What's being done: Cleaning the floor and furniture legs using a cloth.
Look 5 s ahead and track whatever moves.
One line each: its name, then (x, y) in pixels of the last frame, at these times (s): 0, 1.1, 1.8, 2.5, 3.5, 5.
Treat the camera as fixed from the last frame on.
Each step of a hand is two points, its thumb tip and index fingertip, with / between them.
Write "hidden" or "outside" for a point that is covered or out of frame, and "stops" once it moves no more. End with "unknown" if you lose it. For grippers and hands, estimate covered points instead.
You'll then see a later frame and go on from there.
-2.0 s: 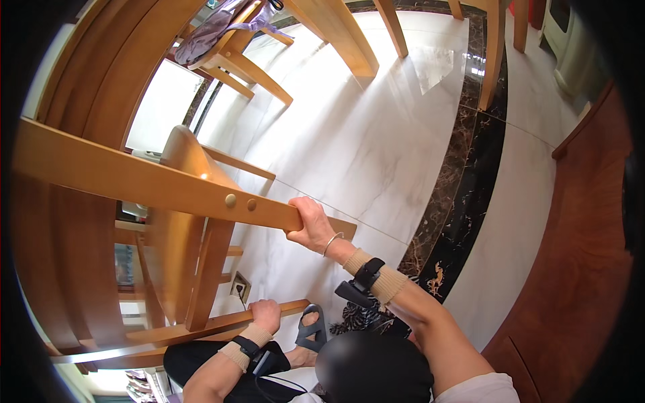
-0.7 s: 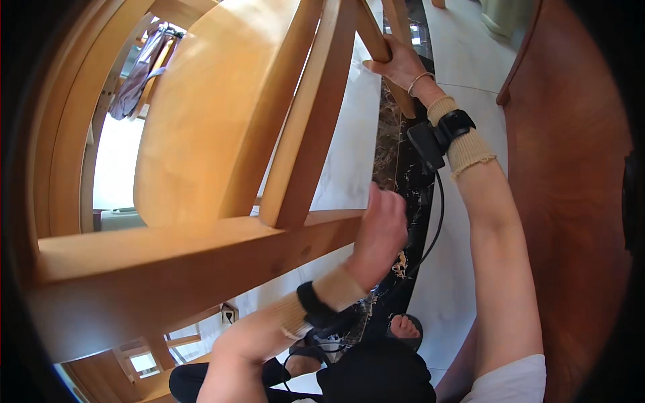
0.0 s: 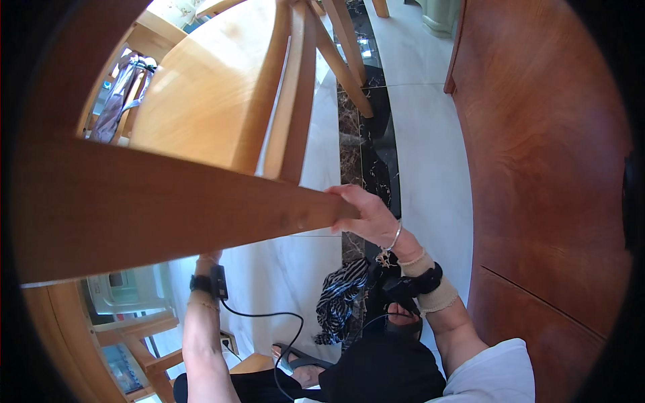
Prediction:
wooden dining chair: (224, 106) (251, 127) stops
black and white striped cloth: (341, 299) (335, 301) (314, 243) (333, 159) (326, 207) (301, 223)
left hand: (210, 222)/(210, 216) (348, 305)/(346, 281) (355, 293)/(349, 266) (347, 172)/(333, 155) (362, 240)/(362, 227) (340, 261)/(340, 248)
right hand: (335, 232)/(330, 195) (365, 274)/(357, 268) (338, 243)/(344, 216) (344, 129)/(344, 117) (353, 180)/(350, 164) (325, 218)/(314, 198)

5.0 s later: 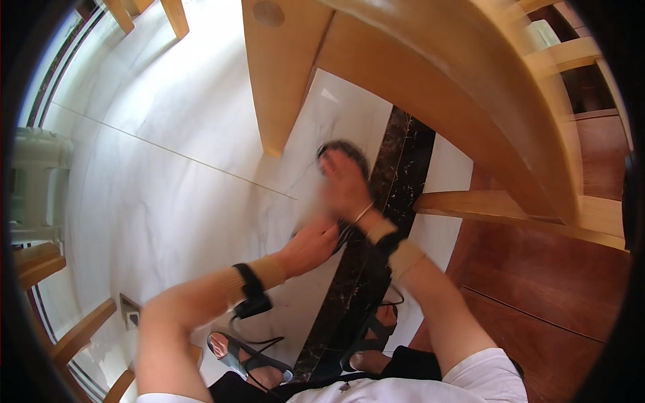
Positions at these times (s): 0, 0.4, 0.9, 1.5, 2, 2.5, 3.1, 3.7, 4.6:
black and white striped cloth: (338, 191) (263, 217) (250, 190) (299, 78) (262, 56) (256, 115) (207, 112) (234, 76) (240, 101)
left hand: (326, 245)/(330, 230) (242, 274)/(242, 268) (259, 187)/(248, 151) (298, 57)/(293, 38) (244, 40)/(224, 27) (273, 118)/(257, 86) (201, 124)/(197, 97) (231, 37)/(225, 19) (244, 160)/(263, 142)
right hand: (322, 188)/(324, 160) (245, 211)/(239, 195) (308, 169)/(302, 153) (326, 153)/(333, 124) (321, 155)/(330, 126) (324, 156)/(334, 127) (317, 163)/(329, 128) (321, 165)/(332, 130) (318, 159)/(328, 125)

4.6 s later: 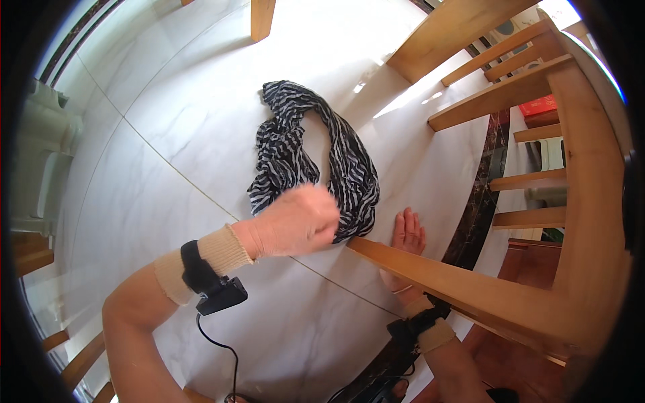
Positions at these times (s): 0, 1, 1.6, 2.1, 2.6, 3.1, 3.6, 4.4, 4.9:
black and white striped cloth: (312, 156) (320, 138) (274, 141) (238, 218) (251, 270) (251, 273) (231, 278) (187, 292) (134, 340)
left hand: (310, 240)/(333, 220) (411, 125)/(413, 104) (271, 93)/(253, 64) (226, 263)/(216, 222) (255, 336)/(262, 313) (242, 286)/(232, 281) (134, 216)/(149, 210) (32, 219)/(61, 150) unknown
right hand: (377, 243)/(401, 214) (377, 250)/(401, 218) (380, 248)/(401, 217) (389, 239)/(409, 211) (391, 232)/(404, 208) (269, 323)/(269, 325) (251, 317)/(245, 298) (256, 327)/(243, 199) unknown

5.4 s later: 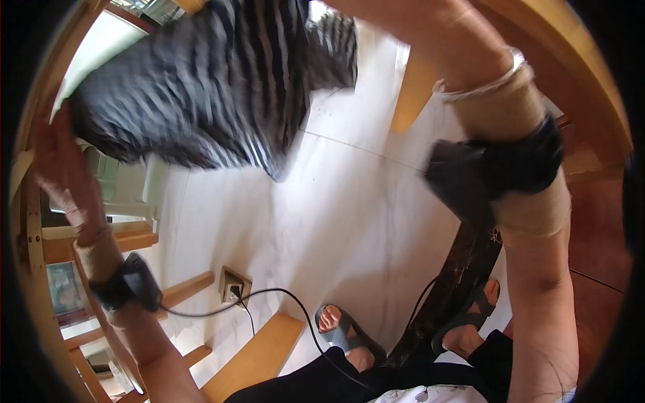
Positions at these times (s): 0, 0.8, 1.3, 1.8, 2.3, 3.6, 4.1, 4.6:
black and white striped cloth: (217, 91) (271, 118) (344, 224) (352, 214) (360, 240) (356, 232) (346, 145) (357, 100)
left hand: (49, 143)/(42, 120) (49, 186)/(52, 159) (280, 246)/(285, 246) (321, 203)/(322, 177) (331, 253)/(327, 244) (333, 235)/(350, 226) (336, 129)/(347, 121) (358, 118)/(374, 103)
right hand: outside (420, 69)/(372, 9) (395, 250)/(388, 241) (387, 200)/(380, 170) (401, 239)/(391, 221) (394, 260)/(383, 243) (360, 203)/(358, 167) (319, 154)/(344, 128)

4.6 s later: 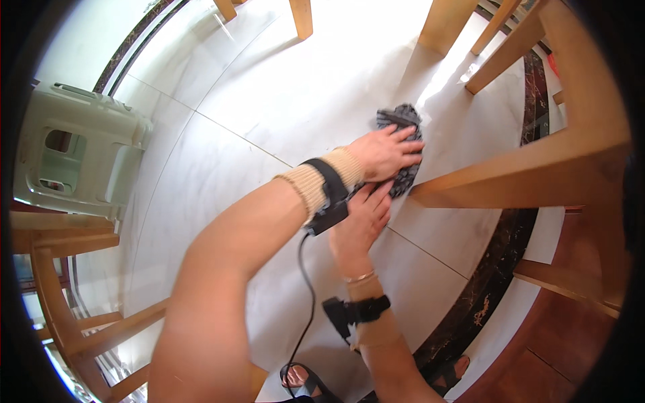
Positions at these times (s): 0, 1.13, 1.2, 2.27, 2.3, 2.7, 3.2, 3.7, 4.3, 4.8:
black and white striped cloth: (401, 151) (274, 253) (278, 280) (346, 70) (347, 70) (251, 140) (303, 235) (294, 79) (199, 178) (297, 135)
left hand: (394, 172)/(418, 160) (264, 264)/(267, 236) (267, 296)/(269, 266) (344, 75)/(343, 55) (340, 76)/(339, 56) (236, 148)/(232, 122) (301, 259)/(307, 220) (291, 85)/(289, 62) (197, 192)/(180, 172) (296, 152)/(295, 119)
right hand: (338, 201)/(377, 181) (316, 283)/(301, 265) (314, 318)/(300, 302) (331, 104)/(360, 85) (331, 104)/(358, 85) (253, 182)/(259, 150) (316, 310)/(317, 275) (273, 124)/(301, 95) (212, 216)/(213, 178) (298, 211)/(313, 169)

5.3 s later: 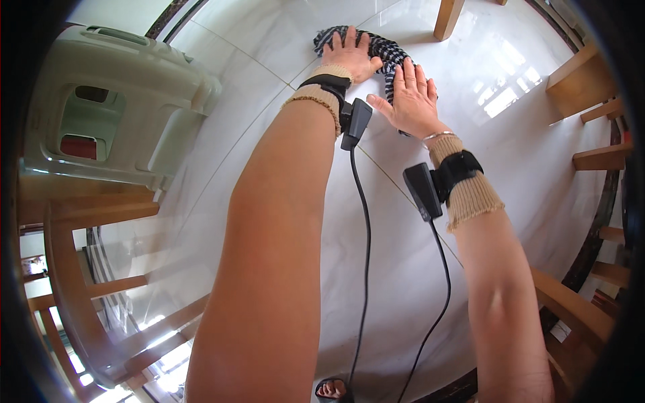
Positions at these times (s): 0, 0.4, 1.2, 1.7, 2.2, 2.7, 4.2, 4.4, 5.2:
black and white striped cloth: (381, 55) (338, 100) (428, 160) (373, 57) (283, 107) (241, 213) (243, 248) (259, 266) (323, 333)
left hand: (377, 61)/(363, 34) (331, 110)/(315, 79) (454, 159)/(463, 126) (373, 35)/(356, 17) (284, 92)/(254, 83) (241, 208)/(208, 213) (201, 254)/(203, 238) (220, 272)/(220, 257) (289, 327)/(300, 315)
right hand: (367, 98)/(403, 66) (340, 164)/(361, 113) (435, 222)/(456, 189) (439, 234)/(459, 200) (444, 227)/(463, 197) (446, 215)/(462, 186) (238, 262)/(232, 254) (265, 281)/(253, 273) (354, 345)/(339, 342)

